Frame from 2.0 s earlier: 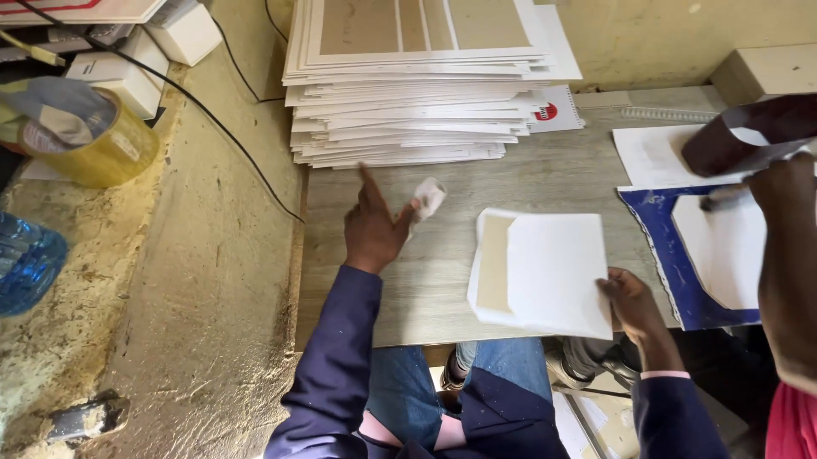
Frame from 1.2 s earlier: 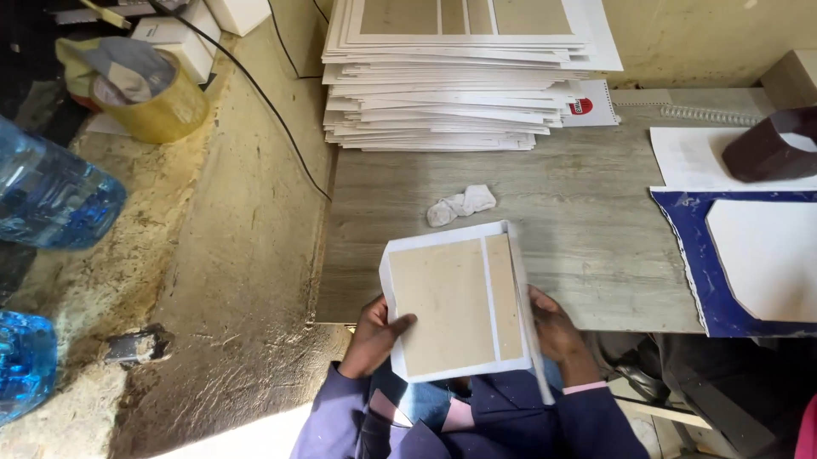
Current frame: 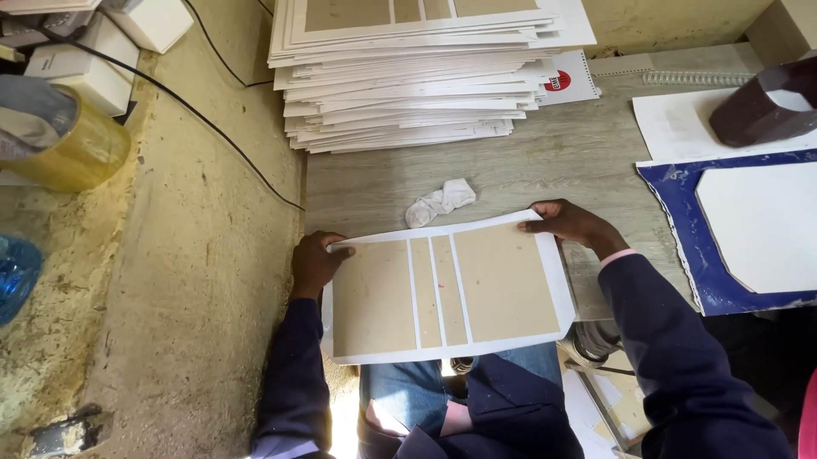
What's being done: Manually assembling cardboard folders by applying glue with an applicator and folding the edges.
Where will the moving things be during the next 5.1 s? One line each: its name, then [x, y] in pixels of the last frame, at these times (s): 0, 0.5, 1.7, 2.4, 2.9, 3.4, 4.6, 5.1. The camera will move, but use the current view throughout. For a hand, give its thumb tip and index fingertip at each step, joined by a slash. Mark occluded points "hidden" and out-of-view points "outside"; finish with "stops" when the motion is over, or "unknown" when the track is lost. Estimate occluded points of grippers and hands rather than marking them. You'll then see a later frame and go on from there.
crumpled white cloth: [440, 201] [440, 201] [440, 201] [440, 201] [440, 201] [440, 201] [390, 224] [361, 199]
left hand: [351, 247]/[346, 240] [354, 263]/[348, 259] [434, 255]/[430, 236] [426, 252]/[424, 231] [417, 257]/[417, 241] [387, 249]/[385, 239] [379, 257]/[378, 246] [411, 295]/[408, 301]
right hand: [522, 229]/[524, 226] [514, 239]/[515, 226] [445, 254]/[441, 243] [442, 262]/[461, 241] [456, 254]/[486, 234] [468, 254]/[493, 241] [388, 258]/[387, 251] [349, 231]/[349, 225]

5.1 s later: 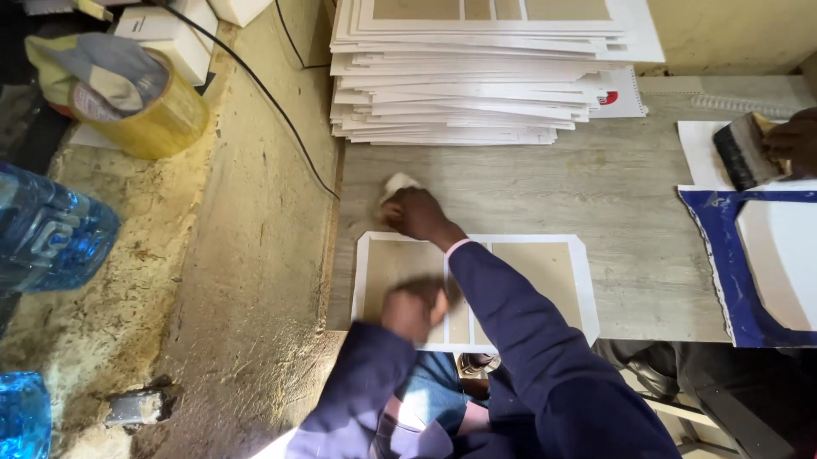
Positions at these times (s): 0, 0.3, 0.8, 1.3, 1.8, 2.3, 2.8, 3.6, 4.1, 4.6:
white paper folder cover with brown cardboard panels: [467, 293] [467, 293] [508, 350] [532, 275] [486, 241] [473, 257] [476, 262] [471, 260] [472, 261] [464, 265]
crumpled white cloth: [397, 191] [405, 153] stops
left hand: [446, 293]/[441, 298] [440, 392]/[426, 366] [444, 297]/[429, 297] [470, 366]/[457, 325] [399, 198]/[390, 197] [477, 217]/[466, 201] [472, 225]/[476, 204] [430, 226]/[428, 214] [422, 223]/[414, 203] [418, 224]/[411, 212]
right hand: [386, 222]/[386, 216] [467, 244]/[471, 232] [441, 297]/[412, 230] [582, 191]/[576, 166] [580, 185]/[576, 181] [473, 228]/[484, 198] [478, 230]/[482, 223] [492, 233]/[501, 222] [500, 233]/[533, 213] [414, 180]/[402, 161]

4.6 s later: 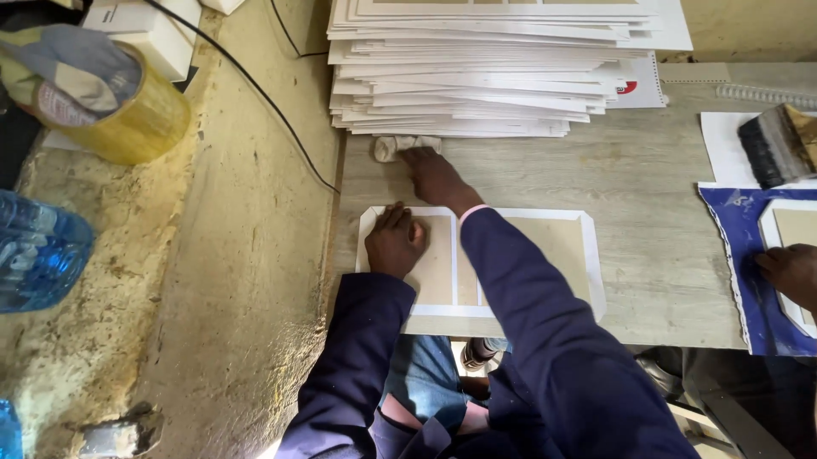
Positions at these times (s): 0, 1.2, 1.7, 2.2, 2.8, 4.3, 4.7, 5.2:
white paper folder cover with brown cardboard panels: [465, 265] [470, 268] [474, 263] [474, 264] [449, 339] [480, 309] [483, 316] [487, 317]
crumpled white cloth: [403, 148] [404, 211] [507, 218] [500, 193] [490, 162] stops
left hand: [416, 224]/[410, 211] [417, 231]/[414, 234] [414, 236]/[412, 241] [433, 352]/[442, 374] [381, 338]/[367, 333] [425, 203]/[429, 199] [425, 213]/[428, 203] [430, 215]/[433, 210]
right hand: [413, 177]/[401, 157] [408, 204]/[401, 200] [523, 223]/[519, 210] [514, 189]/[515, 191] [494, 299]/[498, 306] [546, 201]/[542, 205] [543, 210]/[538, 214] [553, 215]/[546, 215]

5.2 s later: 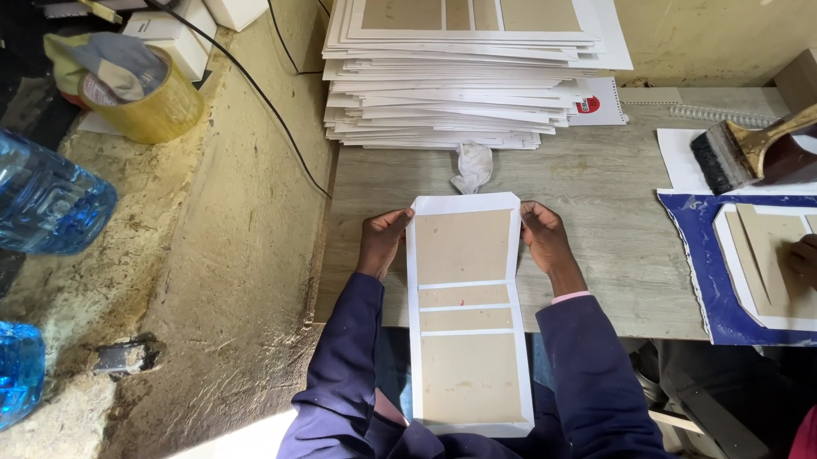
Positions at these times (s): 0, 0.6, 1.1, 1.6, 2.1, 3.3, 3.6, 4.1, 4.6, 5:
white paper folder cover with brown cardboard panels: [466, 307] [461, 298] [456, 299] [460, 296] [460, 296] [458, 298] [460, 296] [475, 278] [460, 303] [454, 307]
crumpled white cloth: [472, 167] [472, 167] [472, 167] [472, 167] [439, 164] [456, 172] stops
left hand: [412, 210]/[415, 207] [411, 204]/[410, 202] [428, 231]/[421, 202] [424, 227]/[426, 212] [425, 227]/[428, 213] [379, 239]/[391, 236] [373, 245]/[385, 238] [377, 232]/[388, 223] [401, 214]/[403, 209] [394, 214]/[396, 209]
right hand: [523, 211]/[518, 212] [458, 223]/[466, 197] [440, 234]/[444, 220] [453, 231]/[480, 206] [437, 184]/[432, 172] [406, 388]/[407, 380] [413, 397]/[422, 395] [529, 165]/[529, 164] [507, 201]/[509, 196] [502, 206]/[501, 204]

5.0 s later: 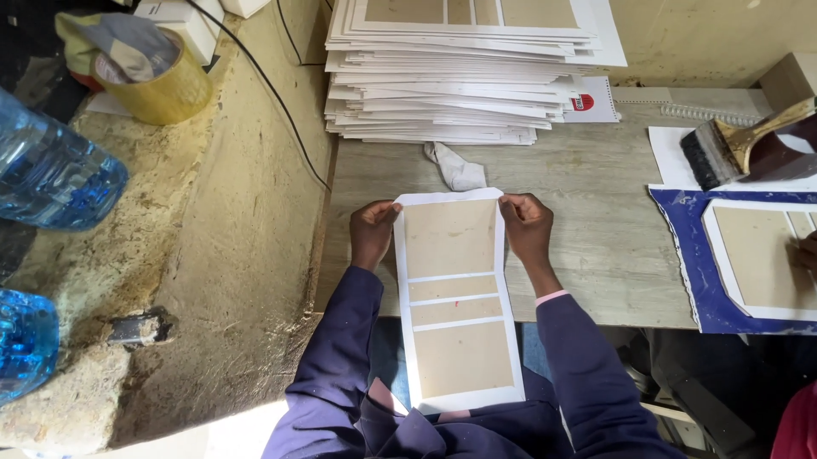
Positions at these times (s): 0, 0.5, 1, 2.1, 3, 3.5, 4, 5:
white paper folder cover with brown cardboard panels: [454, 300] [453, 301] [454, 301] [457, 303] [465, 302] [463, 303] [466, 307] [455, 225]
crumpled white cloth: [457, 168] [457, 168] [457, 168] [457, 168] [441, 163] [492, 190] [538, 200] [501, 219]
left hand: [397, 206]/[399, 202] [394, 211]/[396, 207] [397, 216]/[397, 211] [426, 224]/[423, 210] [426, 227]/[426, 217] [416, 233]/[418, 226] [415, 301]/[420, 300] [435, 223]/[412, 200]
right hand: [503, 199]/[502, 198] [503, 201]/[503, 208] [506, 202]/[503, 207] [434, 229]/[435, 223] [449, 185]/[441, 179] [514, 218]/[508, 214] [547, 226]/[543, 222] [485, 254]/[483, 254]

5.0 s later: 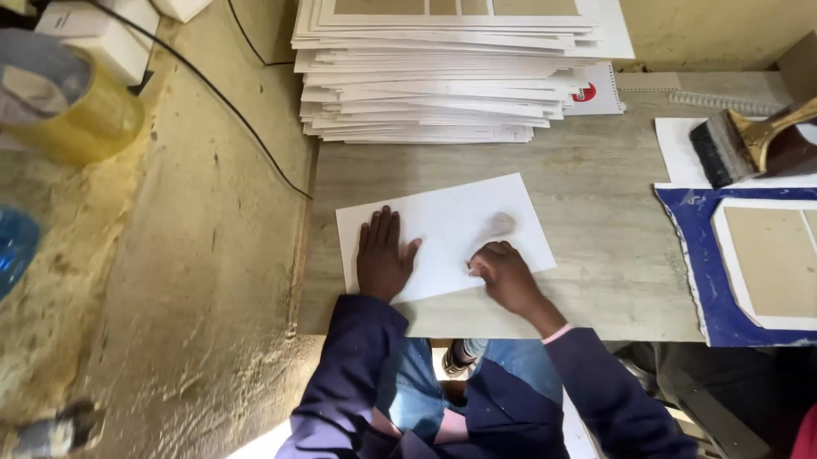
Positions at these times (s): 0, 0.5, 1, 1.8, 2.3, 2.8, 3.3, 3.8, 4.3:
white paper folder cover with brown cardboard panels: [444, 237] [443, 243] [439, 241] [438, 228] [453, 258] [452, 258] [458, 253] [453, 256] [442, 273]
crumpled white cloth: [493, 232] [459, 172] [436, 181] [406, 164] [467, 233] [461, 182] [406, 207] [503, 209] [447, 251]
left hand: [421, 240]/[397, 214] [419, 241]/[399, 218] [407, 236]/[401, 216] [405, 239]/[387, 212] [411, 258]/[402, 228] [400, 254]/[397, 228] [392, 251]/[390, 225] [390, 253]/[386, 232] [382, 272]/[375, 248]
right hand: [477, 270]/[474, 269] [461, 206]/[458, 209] [444, 211]/[444, 218] [413, 195]/[409, 196] [491, 269]/[485, 245] [445, 208]/[447, 208] [412, 242]/[408, 243] [488, 228]/[498, 233] [434, 277]/[441, 275]

